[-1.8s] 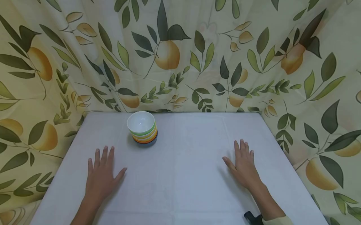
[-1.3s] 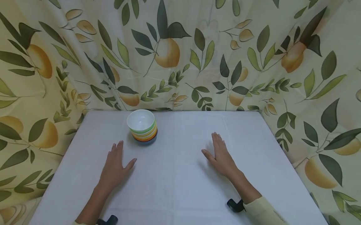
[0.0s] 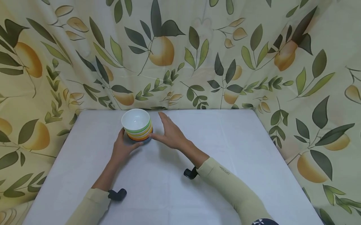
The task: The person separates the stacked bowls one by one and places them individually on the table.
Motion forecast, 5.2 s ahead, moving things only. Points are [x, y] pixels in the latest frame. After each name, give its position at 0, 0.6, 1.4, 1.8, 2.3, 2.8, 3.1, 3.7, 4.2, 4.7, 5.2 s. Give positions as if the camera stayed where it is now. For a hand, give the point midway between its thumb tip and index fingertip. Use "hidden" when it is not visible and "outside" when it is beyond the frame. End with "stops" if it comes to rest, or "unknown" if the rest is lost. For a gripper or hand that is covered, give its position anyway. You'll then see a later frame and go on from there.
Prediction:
white plastic bowl: [136, 121] [136, 121] [136, 120] [136, 118] [141, 113] [159, 112] [164, 118] [164, 129] [164, 129] [167, 126] [167, 126]
right hand: [161, 123] [146, 119] [144, 121] [145, 118] [151, 114] [168, 113] [172, 119] [173, 131] [175, 131] [167, 123] [149, 120]

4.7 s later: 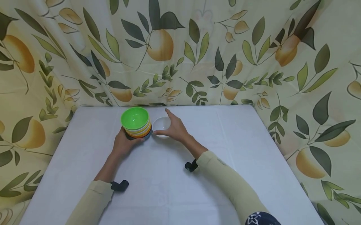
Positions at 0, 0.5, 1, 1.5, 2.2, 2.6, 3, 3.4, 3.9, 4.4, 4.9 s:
green plastic bowl: [135, 118] [135, 118] [136, 117] [136, 117] [135, 117] [135, 116] [137, 113] [151, 110] [175, 112] [189, 118] [190, 126]
right hand: [166, 120] [148, 117] [143, 118] [143, 119] [143, 119] [142, 117] [145, 114] [158, 110] [181, 112] [195, 119] [197, 127]

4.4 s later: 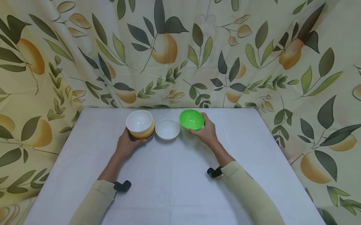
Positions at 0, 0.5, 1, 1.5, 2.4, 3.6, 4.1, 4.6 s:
green plastic bowl: [192, 120] [193, 128] stops
white plastic bowl: [139, 121] [139, 121] [139, 121] [139, 121] [139, 121] [138, 118] [151, 108] [175, 106]
right hand: [198, 121] [200, 129] [200, 131] [201, 130] [183, 117] [147, 119] [158, 108] [183, 107]

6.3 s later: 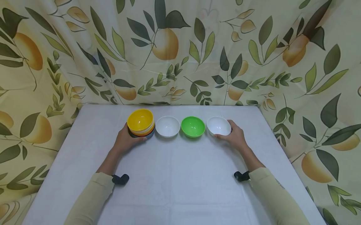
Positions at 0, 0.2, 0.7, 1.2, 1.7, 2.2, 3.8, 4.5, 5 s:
yellow plastic bowl: [140, 121] [140, 121] [140, 121] [140, 121] [140, 121] [140, 121] [141, 119] [140, 115] [139, 136]
right hand: [226, 128] [226, 128] [226, 129] [229, 127] [223, 114] [188, 108] [150, 120] [150, 115] [151, 135]

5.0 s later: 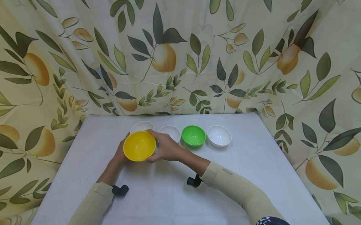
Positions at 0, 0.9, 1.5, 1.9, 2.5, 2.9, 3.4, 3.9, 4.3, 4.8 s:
yellow plastic bowl: [139, 146] [141, 169] [139, 168] stops
right hand: [151, 145] [152, 167] [150, 166] [152, 162] [148, 138] [151, 130] [152, 133] [151, 133] [152, 130] [154, 130]

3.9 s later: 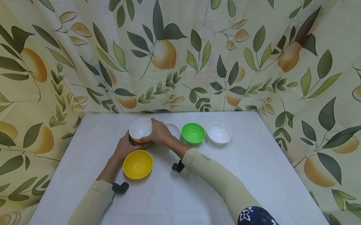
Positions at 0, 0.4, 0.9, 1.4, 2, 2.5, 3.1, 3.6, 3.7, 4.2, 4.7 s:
white plastic bowl: [141, 129] [142, 128] [145, 126] [159, 132] [167, 147] [169, 157] [170, 159] stops
right hand: [151, 130] [152, 128] [154, 127] [167, 134] [175, 149] [179, 158] [181, 160] [179, 162] [180, 162] [182, 153] [167, 136]

